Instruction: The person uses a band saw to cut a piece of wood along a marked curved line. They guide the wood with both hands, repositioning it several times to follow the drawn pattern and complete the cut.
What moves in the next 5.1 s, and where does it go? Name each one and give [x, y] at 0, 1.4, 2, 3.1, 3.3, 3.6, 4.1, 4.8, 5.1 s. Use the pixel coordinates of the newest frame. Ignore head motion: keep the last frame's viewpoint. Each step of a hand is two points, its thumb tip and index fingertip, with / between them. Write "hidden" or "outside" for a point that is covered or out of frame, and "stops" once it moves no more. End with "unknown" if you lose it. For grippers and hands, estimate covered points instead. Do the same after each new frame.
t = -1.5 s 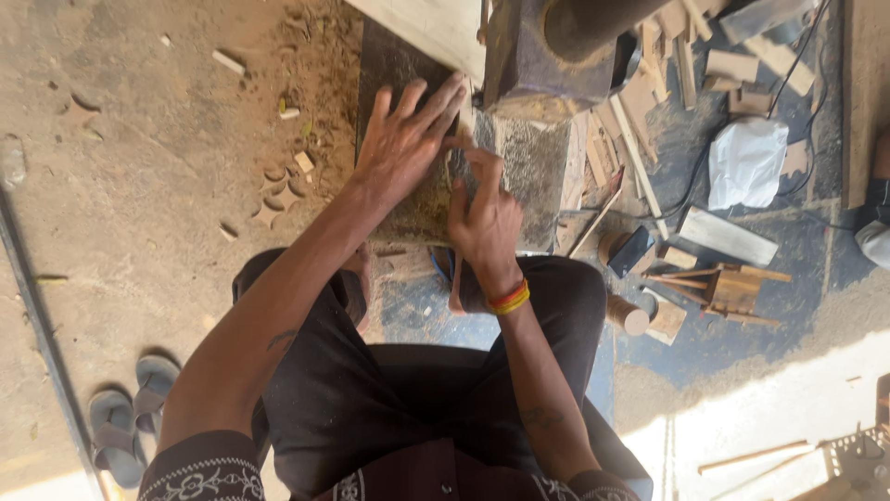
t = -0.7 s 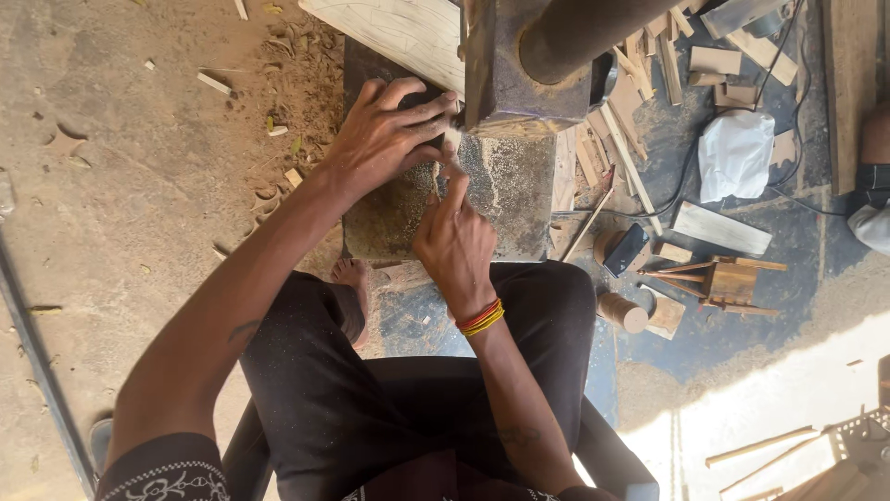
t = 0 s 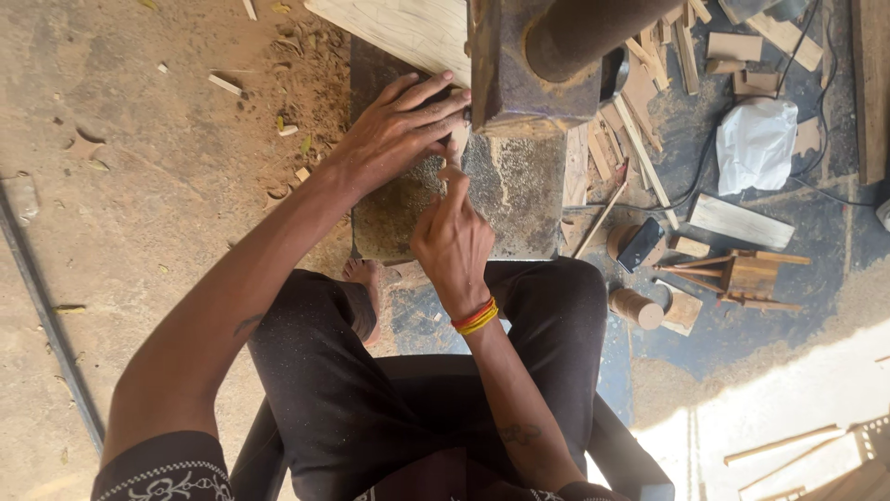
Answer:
left hand: [440, 148]/[455, 125] [448, 144]/[460, 122] [447, 141]/[462, 114] [453, 144]/[466, 104] [450, 142]/[465, 104] [453, 144]/[464, 104] [453, 139]/[463, 99] stops

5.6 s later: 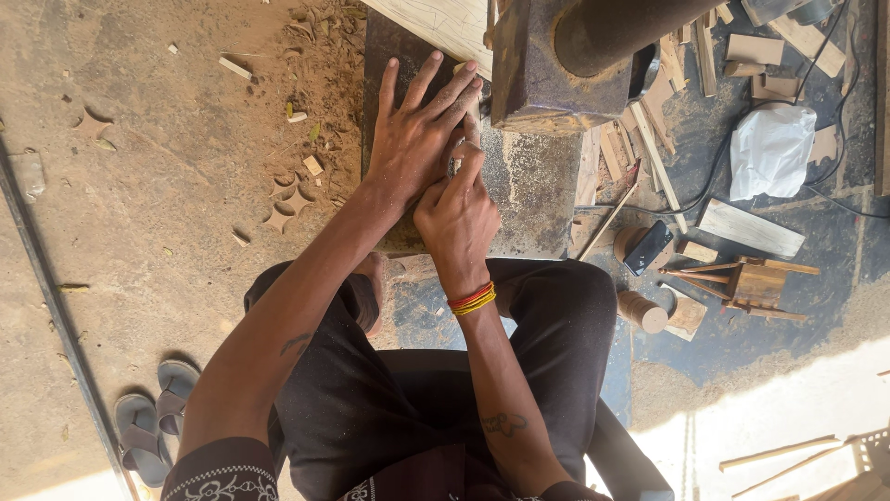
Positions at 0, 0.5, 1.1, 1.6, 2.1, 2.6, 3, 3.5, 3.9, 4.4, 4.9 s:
small curved wood piece: [471, 125] [472, 122] [472, 123] [471, 122] [468, 116] [468, 103] [468, 106] [466, 101] [454, 142] [481, 201] [483, 186]
thin pale wood offcut: hidden hidden hidden hidden hidden hidden hidden hidden [461, 74] [464, 92] [410, 150]
left hand: [470, 131]/[477, 85] [471, 131]/[475, 81] [470, 128]/[475, 80] [468, 128]/[474, 78] [473, 126]/[475, 71] [468, 106]/[480, 53] [468, 100]/[481, 47] [471, 91]/[483, 32] [425, 163]/[435, 117] [447, 101]/[453, 84] [394, 179]/[405, 166]
right hand: [450, 181]/[463, 151] [451, 179]/[463, 149] [451, 180]/[463, 150] [451, 183]/[461, 152] [447, 168]/[461, 141] [443, 152]/[456, 131] [443, 149]/[457, 125] [444, 141]/[458, 115] [458, 184]/[465, 161] [480, 209]/[489, 193] [494, 199]/[508, 189]

